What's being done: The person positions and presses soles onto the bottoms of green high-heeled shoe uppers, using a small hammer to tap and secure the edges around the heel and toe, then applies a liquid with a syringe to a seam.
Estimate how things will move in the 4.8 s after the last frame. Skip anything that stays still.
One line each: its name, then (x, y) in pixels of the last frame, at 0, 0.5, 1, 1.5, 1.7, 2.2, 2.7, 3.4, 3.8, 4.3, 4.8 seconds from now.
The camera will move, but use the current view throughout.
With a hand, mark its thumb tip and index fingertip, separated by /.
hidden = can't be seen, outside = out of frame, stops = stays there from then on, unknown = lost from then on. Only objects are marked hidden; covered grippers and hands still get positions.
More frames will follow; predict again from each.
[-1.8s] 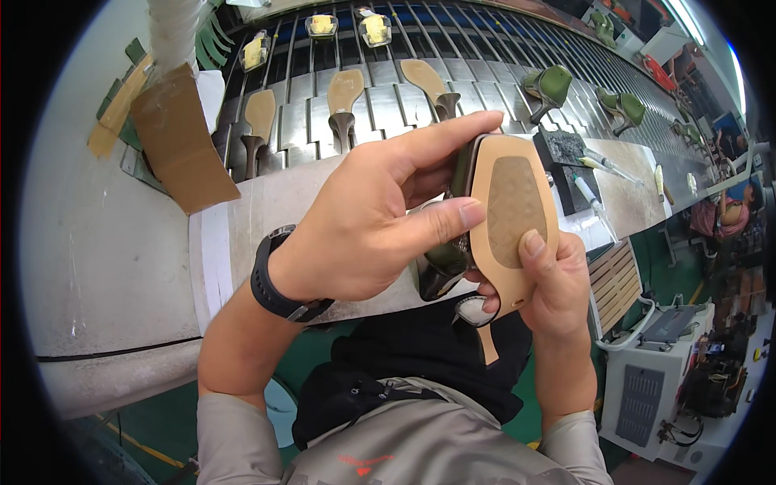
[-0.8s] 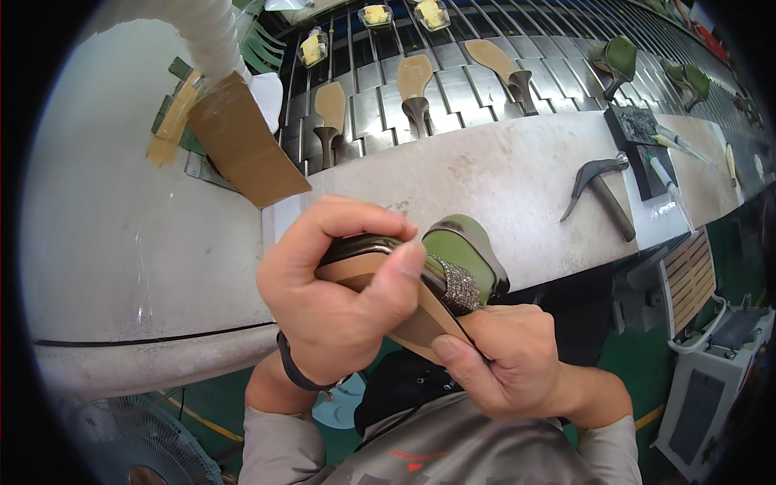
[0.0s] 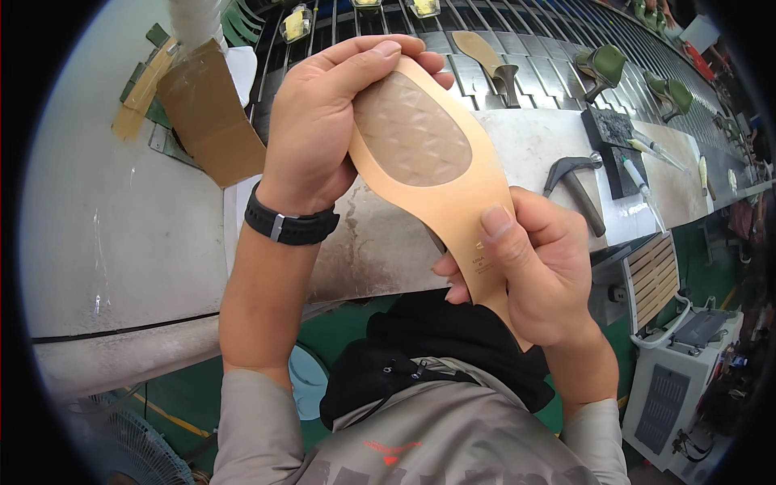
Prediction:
green high-heeled shoe upper with rhinestone strap: (420, 202) (413, 181) (465, 204) (489, 258) (439, 244) (431, 237) (422, 235) (445, 239) (444, 238) (456, 240) (457, 245)
tan sole with metallic high heel: (455, 194) (383, 225) (427, 235) (503, 227) (470, 242) (455, 239) (442, 235) (476, 231) (476, 231) (487, 235) (489, 235)
left hand: (384, 44)/(418, 43) (304, 96)/(338, 86) (352, 98)/(406, 95) (395, 152)/(439, 163) (404, 113)/(458, 152) (381, 128)/(467, 171) (390, 133)/(468, 170) (449, 110)/(485, 145) (451, 112)/(485, 148) (465, 114)/(493, 143) (459, 114)/(489, 136)
right hand: (480, 197)/(443, 220) (406, 253)/(427, 267) (454, 251)/(499, 188) (584, 269)/(574, 246) (511, 297)/(523, 268) (472, 245)/(475, 211) (455, 234)/(462, 206) (462, 198)/(489, 213) (460, 195)/(483, 212) (463, 196)/(494, 210) (476, 225)/(495, 214)

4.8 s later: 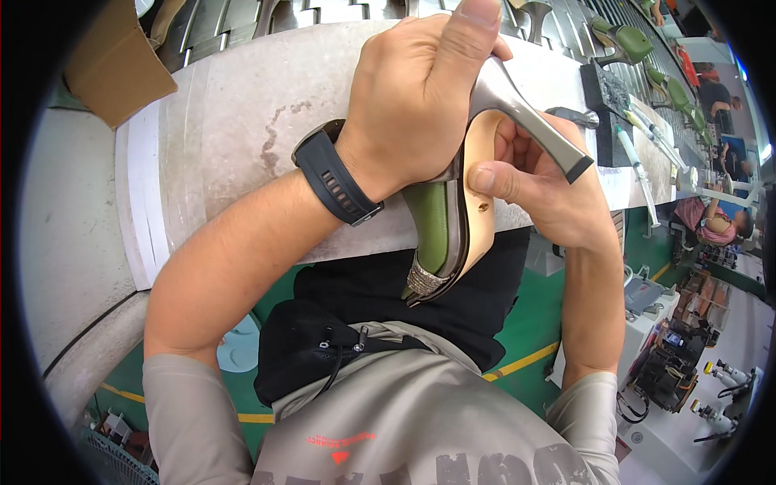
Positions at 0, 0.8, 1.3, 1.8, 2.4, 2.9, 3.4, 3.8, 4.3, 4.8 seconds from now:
green high-heeled shoe upper with rhinestone strap: (429, 204) (436, 201) (438, 198) (444, 195) (379, 135) (372, 149) (369, 153) (374, 146) (436, 198) (425, 302)
tan sole with metallic high heel: (480, 194) (485, 189) (483, 186) (490, 189) (386, 201) (376, 207) (382, 212) (393, 209) (454, 245) (470, 314)
left hand: (478, 7)/(495, 55) (488, 3)/(496, 54) (492, 2)/(498, 58) (507, 30)/(496, 51) (349, 241)/(318, 146) (364, 250)/(338, 176) (368, 254)/(345, 189) (391, 262)/(370, 188) (433, 213)/(425, 166) (440, 364)/(432, 279)
right hand: (462, 176)/(482, 162) (457, 142)/(471, 141) (473, 142)/(475, 108) (460, 136)/(461, 97) (402, 213)/(407, 103) (366, 230)/(381, 118) (372, 230)/(382, 125) (388, 225)/(409, 111) (444, 269)/(409, 256) (450, 366)/(424, 329)

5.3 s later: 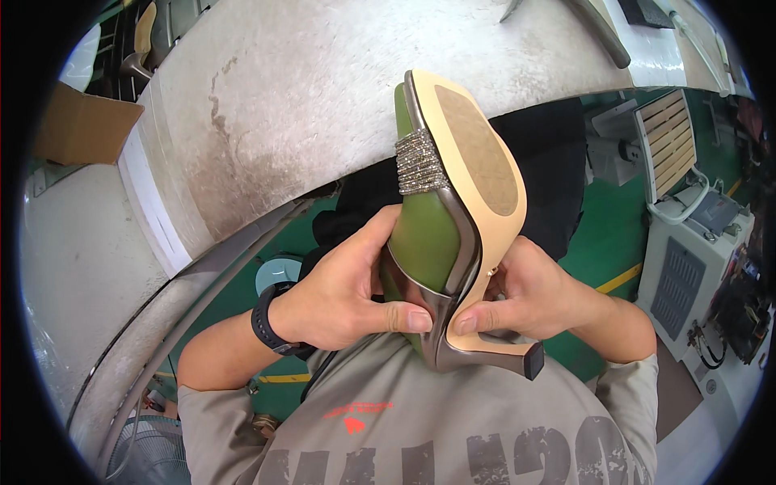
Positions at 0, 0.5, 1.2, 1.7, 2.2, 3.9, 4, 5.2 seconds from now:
green high-heeled shoe upper with rhinestone strap: (424, 236) (429, 239) (438, 230) (310, 65) (314, 77) (396, 41) (396, 44) (372, 35)
tan sole with metallic high heel: (493, 242) (494, 245) (508, 237) (357, 119) (345, 128) (448, 37) (448, 39) (388, 97)
small dark cobbler's hammer: (582, 12) (582, 12) (582, 12) (582, 12) (582, 12) outside outside (421, 229)
left hand: (434, 318)/(435, 216) (438, 315)/(433, 209) (454, 333)/(435, 197) (308, 188)/(308, 19) (317, 142)/(313, 14) (431, 103)/outside (429, 103)/outside (396, 32)/outside
right hand: (453, 320)/(436, 274) (448, 320)/(432, 258) (456, 305)/(428, 249) (341, 184)/(331, 180) (393, 111)/(386, 78) outside outside (364, 172)/(360, 106)

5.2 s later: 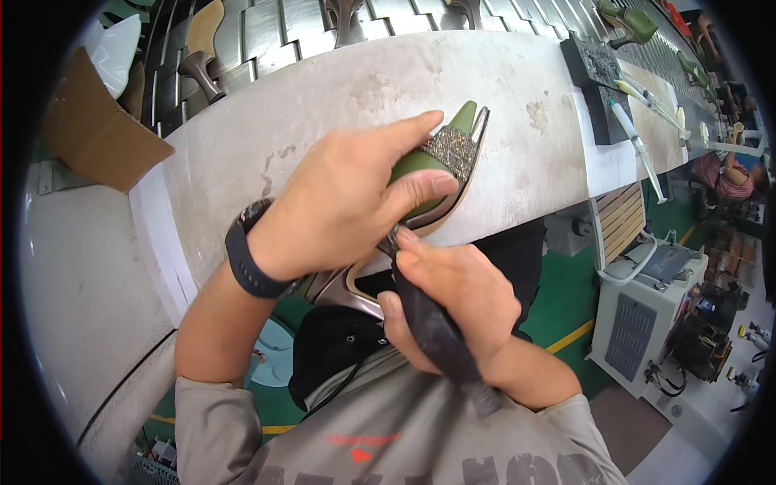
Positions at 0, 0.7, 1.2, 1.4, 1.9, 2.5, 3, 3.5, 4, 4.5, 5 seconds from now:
green high-heeled shoe upper with rhinestone strap: (412, 176) (394, 189) (369, 189) (375, 184) (401, 172) (494, 212) (411, 279) (328, 183) (323, 189) (326, 193) (326, 199)
tan sole with metallic high heel: (418, 230) (411, 240) (392, 227) (400, 227) (377, 268) (547, 219) (505, 370) (377, 175) (365, 182) (363, 180) (357, 175)
small dark cobbler's hammer: (430, 321) (431, 328) (448, 308) (444, 319) (510, 260) (671, 367) (671, 356) (492, 264) (502, 241) (527, 264) (518, 268)
left hand: (433, 182)/(437, 118) (405, 206)/(397, 158) (380, 180)/(368, 143) (385, 187)/(374, 147) (433, 190)/(395, 120) (540, 255)/(585, 102) (497, 328)/(566, 272) (404, 256)/(367, 210) (389, 264)/(352, 220) (368, 291)/(364, 213) (379, 298)/(371, 229)
right hand: (400, 285)/(414, 250) (400, 304)/(395, 274) (409, 280)/(423, 251) (414, 285)/(416, 258) (452, 245)/(453, 212) (637, 420)/(674, 313) (630, 418)/(623, 320) (453, 260)/(447, 236) (470, 239)/(455, 210) (479, 252)/(480, 217) (438, 284)/(441, 219)

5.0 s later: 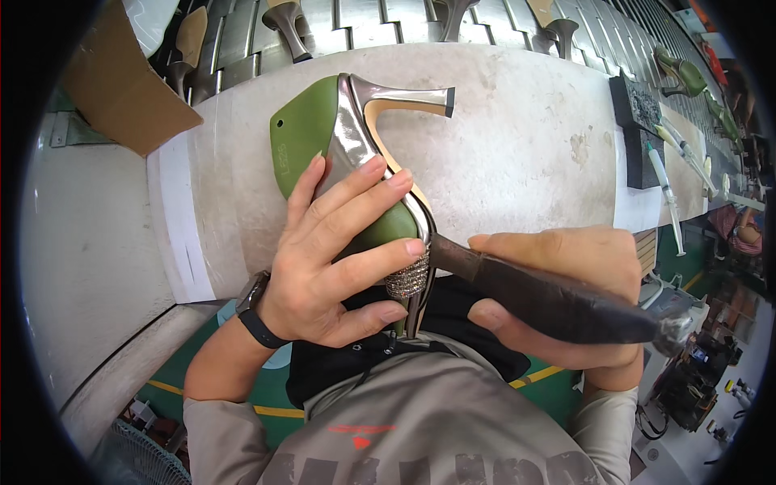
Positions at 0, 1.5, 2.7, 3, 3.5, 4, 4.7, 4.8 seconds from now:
green high-heeled shoe upper with rhinestone strap: (370, 200) (355, 209) (362, 216) (364, 211) (384, 210) (389, 199) (395, 195) (377, 186)
tan sole with metallic high heel: (406, 182) (390, 192) (399, 188) (410, 196) (424, 195) (434, 202) (435, 195) (424, 175)
small dark cobbler's hammer: (552, 303) (536, 282) (481, 375) (478, 369) (523, 308) (532, 266) (503, 98) (496, 112)
left hand: (408, 309)/(412, 239) (383, 313)/(389, 256) (397, 325)/(401, 258) (393, 319)/(404, 220) (403, 302)/(419, 160) (420, 311)/(430, 180) (423, 301)/(422, 119) (405, 251)/(384, 82)
right hand: (475, 307)/(488, 244) (476, 298)/(476, 248) (431, 359)/(428, 313) (442, 385)/(439, 340) (506, 319)/(514, 266) (516, 329)/(516, 253) (471, 99)/(449, 128) (511, 93)/(463, 101)

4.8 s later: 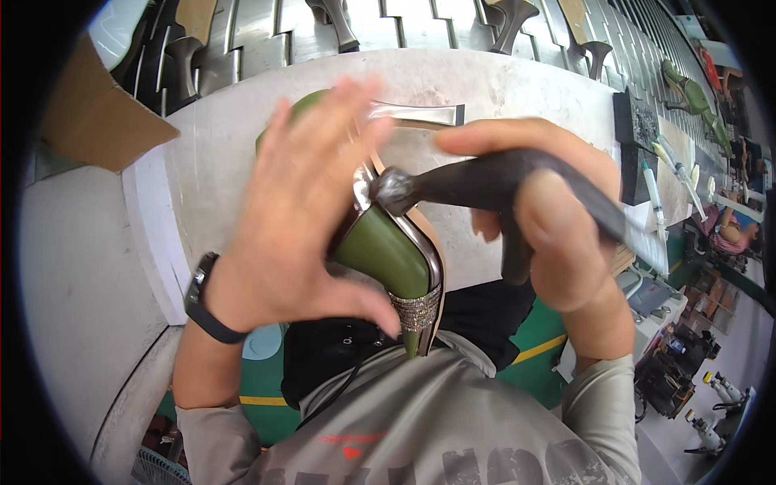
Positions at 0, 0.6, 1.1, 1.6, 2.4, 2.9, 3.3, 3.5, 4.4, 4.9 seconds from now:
green high-heeled shoe upper with rhinestone strap: (370, 230) (361, 230) (358, 231) (351, 237) (342, 237) (351, 238) (380, 270) (381, 271) (384, 277) (389, 268)
tan sole with metallic high heel: (420, 218) (405, 219) (400, 219) (400, 234) (383, 219) (393, 231) (424, 264) (423, 269) (425, 277) (427, 268)
small dark cobbler's hammer: (515, 188) (514, 188) (492, 132) (521, 150) (504, 140) (491, 191) (563, 159) stops
left hand: (399, 292)/(376, 106) (344, 129)/(343, 85) (332, 125)/(341, 87) (334, 129)/(342, 91) (324, 124)/(335, 94) (324, 121)/(342, 99) (389, 153)/(405, 128) (385, 157)/(405, 127) (384, 162)/(404, 132) (395, 156)/(416, 132)
right hand: (537, 171)/(467, 138) (512, 110)/(464, 131) (469, 41)/(427, 100) (422, 79)/(424, 134) (544, 53)/(462, 85) (469, 199)/(432, 179) (556, 192)/(565, 139) (440, 236)/(445, 155) (429, 238)/(430, 159) (490, 217)/(506, 166)

